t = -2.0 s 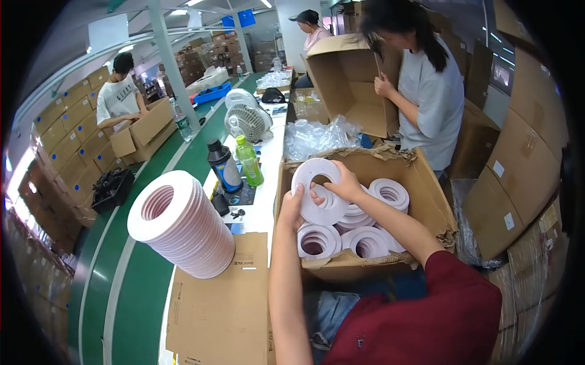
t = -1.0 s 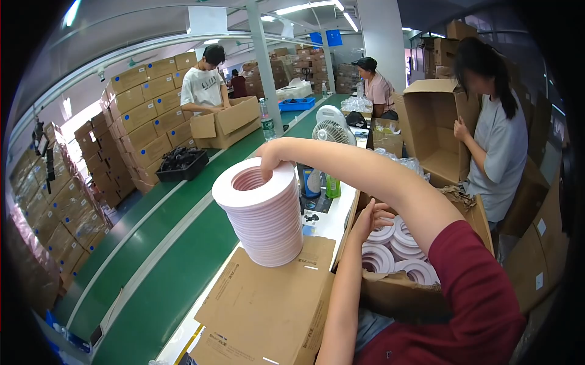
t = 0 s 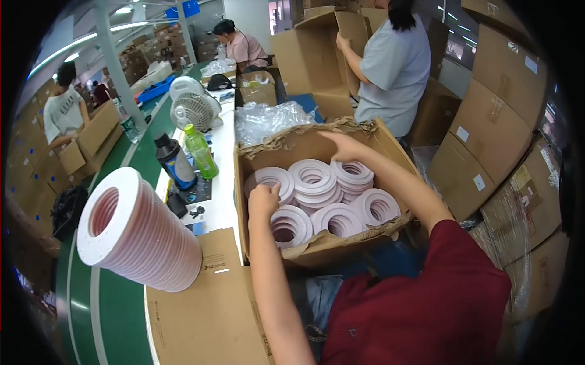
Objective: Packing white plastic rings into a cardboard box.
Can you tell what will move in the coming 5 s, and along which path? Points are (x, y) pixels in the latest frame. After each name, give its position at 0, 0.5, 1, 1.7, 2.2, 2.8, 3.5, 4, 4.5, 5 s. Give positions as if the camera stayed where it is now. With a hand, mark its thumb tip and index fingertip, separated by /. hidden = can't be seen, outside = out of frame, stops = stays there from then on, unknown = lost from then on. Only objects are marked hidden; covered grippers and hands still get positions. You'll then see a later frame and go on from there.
white plastic ring: (352, 169) (350, 167) (306, 174) (305, 175) (307, 172) (316, 180) (311, 178) (309, 151) (316, 128) (316, 114)
white plastic ring: hidden hidden (302, 177) (271, 185) (270, 189) (260, 187) (263, 182) (258, 191) (269, 184) (268, 181)
left hand: (280, 188)/(277, 197) (276, 201)/(269, 190) (304, 188)/(297, 180) (246, 175)/(264, 179) (277, 180)/(278, 188) (248, 177)/(260, 178) (247, 174)/(253, 180) (264, 186)/(263, 189) (267, 179)/(265, 182) (270, 181)/(268, 182)
right hand: (329, 156)/(317, 130) (353, 186)/(355, 176) (310, 162)/(302, 168) (301, 168)/(299, 179) (312, 159)/(302, 170) (303, 187)/(304, 185) (308, 175)/(306, 181) (314, 163)/(316, 161) (314, 153)/(318, 151) (312, 147)/(314, 144)

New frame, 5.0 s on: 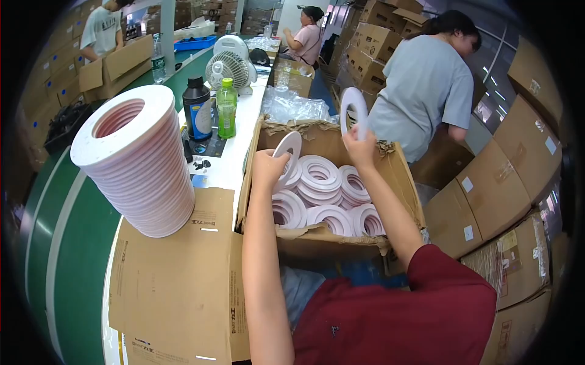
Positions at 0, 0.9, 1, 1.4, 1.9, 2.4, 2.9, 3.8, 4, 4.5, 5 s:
white plastic ring: (354, 116) (327, 183) (326, 184) (325, 181) (329, 175) (311, 159) (266, 80) (118, 112) stops
white plastic ring: (285, 161) (305, 150) (305, 167) (305, 138) (284, 140) (305, 164) (262, 87) hidden hidden hidden hidden
white plastic ring: hidden hidden hidden hidden hidden hidden hidden hidden (362, 177) (353, 184) (375, 170)
left hand: (288, 160)/(284, 162) (312, 179)/(311, 167) (312, 181)/(311, 169) (315, 171)/(310, 163) (292, 152)/(286, 152) (263, 140)/(290, 154) (262, 142)/(284, 142) (286, 174)/(281, 178) (284, 179)/(273, 181) (283, 179)/(274, 187) (298, 183)/(290, 184)
right hand: (337, 145)/(340, 142) (332, 188)/(332, 186) (332, 189)/(332, 187) (328, 184)/(329, 185) (334, 178)/(335, 179) (317, 152)/(326, 131) (276, 80)/(267, 62) (169, 70)/(180, 69) (288, 112)/(288, 100) (355, 209)/(355, 195) (367, 158)/(366, 166)

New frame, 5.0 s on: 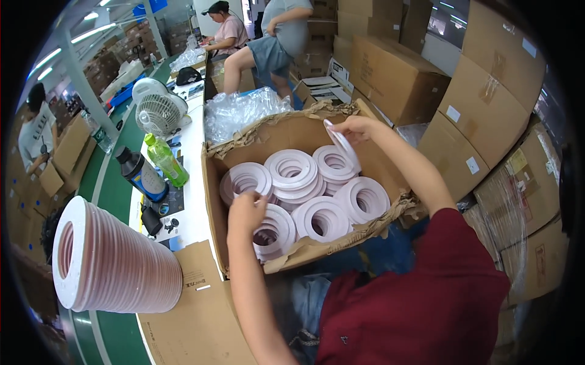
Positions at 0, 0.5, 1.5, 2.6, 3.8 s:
white plastic ring: (342, 146) (270, 181) (290, 145) (294, 134) (283, 145)
white plastic ring: (339, 149) (263, 183) (247, 205) (244, 202) (253, 193)
left hand: (265, 197)/(260, 199) (277, 194)/(274, 195) (250, 195)/(249, 192) (253, 205)/(240, 186) (253, 196)/(247, 190)
right hand: (330, 133)/(333, 140) (272, 165)/(270, 177) (303, 137)/(288, 148) (295, 150)/(291, 145) (311, 148)/(306, 144)

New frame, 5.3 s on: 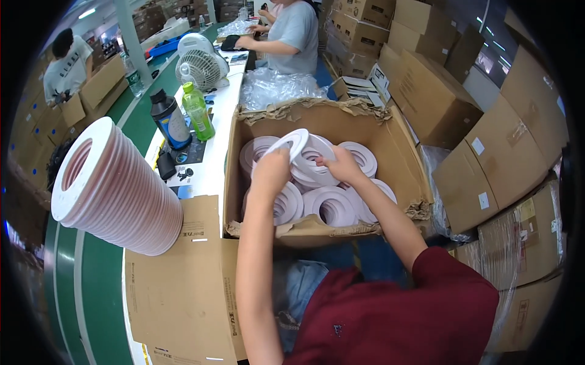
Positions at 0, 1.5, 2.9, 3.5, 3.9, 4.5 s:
white plastic ring: (314, 160) (175, 57) (73, 160) stops
white plastic ring: (285, 152) (197, 59) hidden hidden hidden hidden
white plastic ring: hidden (376, 208) (374, 200) (377, 193) (326, 151) (328, 147)
white plastic ring: hidden hidden hidden (377, 201) (320, 160) (281, 159)
left hand: (282, 154)/(284, 145) (237, 137)/(264, 129) (282, 192)/(279, 180) (282, 189)/(277, 184) (305, 182)/(301, 178) (271, 154)/(277, 167)
right hand: (326, 162)/(322, 158) (212, 49)/(208, 36) (365, 187)/(374, 181) (361, 192)/(373, 199) (326, 147)/(319, 159) (314, 143)/(303, 154)

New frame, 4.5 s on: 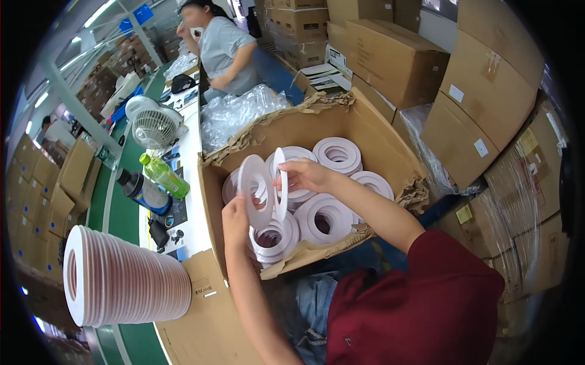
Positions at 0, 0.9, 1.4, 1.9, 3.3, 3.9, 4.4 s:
white plastic ring: (280, 184) (277, 150) (280, 137) (290, 154) (273, 138) (258, 171) (293, 183)
white plastic ring: (255, 192) (240, 197) (230, 181) (243, 197) (251, 193) (251, 193) (243, 158)
left hand: (242, 192)/(255, 200) (219, 194)/(237, 194) (220, 197)/(229, 182) (243, 198)/(245, 200) (252, 197)/(248, 197) (252, 199)/(249, 199) (265, 186)/(258, 185)
right hand: (281, 164)/(276, 178) (288, 161)/(282, 163) (295, 141)/(285, 142) (290, 151)/(288, 151) (300, 149)/(290, 142) (295, 167)/(285, 163) (303, 187)/(299, 183)

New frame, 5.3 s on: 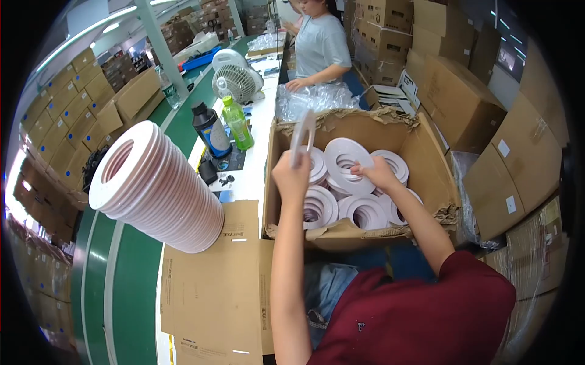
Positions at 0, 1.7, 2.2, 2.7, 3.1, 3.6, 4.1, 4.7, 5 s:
white plastic ring: (350, 166) (122, 151) (114, 159) stops
white plastic ring: (303, 142) (132, 150) hidden hidden hidden hidden hidden hidden hidden
white plastic ring: (348, 161) (348, 161) (348, 161) (352, 156) (349, 162) (370, 157) (336, 161) (351, 143) (356, 154)
white plastic ring: hidden hidden hidden hidden hidden (367, 160) (316, 173) (307, 165) (308, 161)
left hand: (308, 154)/(302, 156) (300, 146)/(325, 156) (298, 176)/(296, 173) (304, 177)/(299, 171) (307, 181)/(304, 177) (332, 177)/(324, 174) (316, 162)/(318, 173) (287, 154)/(304, 160) (293, 151)/(304, 156)
right hand: (357, 166)/(354, 166) (142, 143)/(152, 140) (308, 112)/(306, 103) (358, 179)/(357, 168) (352, 184)/(351, 172) (360, 143)/(364, 152) (346, 145)/(337, 153) (358, 146)/(354, 144) (357, 149)/(354, 147)

